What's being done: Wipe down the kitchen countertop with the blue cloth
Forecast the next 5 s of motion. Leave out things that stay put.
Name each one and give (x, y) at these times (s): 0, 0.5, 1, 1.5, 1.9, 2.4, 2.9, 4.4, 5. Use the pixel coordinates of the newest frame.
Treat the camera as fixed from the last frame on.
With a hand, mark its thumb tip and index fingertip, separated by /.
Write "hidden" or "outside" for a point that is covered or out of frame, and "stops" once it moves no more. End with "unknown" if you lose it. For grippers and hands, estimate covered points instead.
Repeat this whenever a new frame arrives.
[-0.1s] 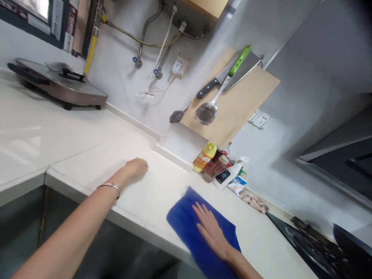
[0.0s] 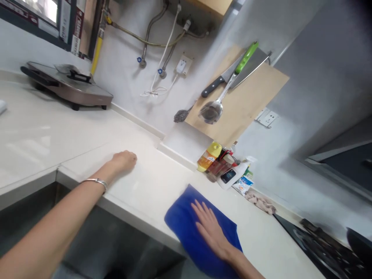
blue cloth: (201, 230) (163, 201) (169, 187) (172, 191) (164, 205) (106, 184) (89, 153) (152, 201) (95, 174)
right hand: (196, 223)/(192, 205) (155, 189)/(152, 177) (160, 175)/(159, 167) (162, 184)/(162, 174) (152, 203)/(149, 186) (86, 177)/(79, 164) (70, 143)/(68, 134) (139, 198)/(137, 181) (71, 163)/(65, 153)

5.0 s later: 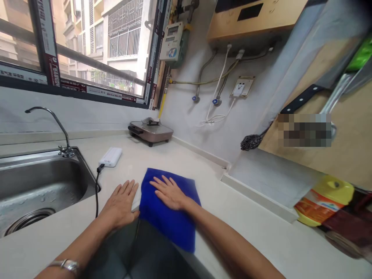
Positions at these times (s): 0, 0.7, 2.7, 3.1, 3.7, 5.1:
blue cloth: (170, 204) (171, 168) outside outside (257, 236) (163, 212)
right hand: (155, 192)/(151, 183) (164, 161)/(163, 157) outside outside (238, 213)/(245, 208) (148, 204)/(147, 191)

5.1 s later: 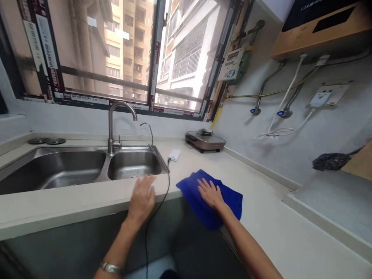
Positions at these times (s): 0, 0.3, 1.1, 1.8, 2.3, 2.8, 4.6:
blue cloth: (210, 198) (208, 203) (192, 192) (231, 194) (219, 194) (206, 193) hidden
left hand: (153, 189)/(157, 178) (103, 188)/(102, 181) (110, 187)/(105, 182) (116, 186)/(109, 181) stops
right hand: (200, 188)/(199, 180) (196, 198)/(189, 184) (182, 190)/(178, 179) (223, 185)/(223, 180) unknown

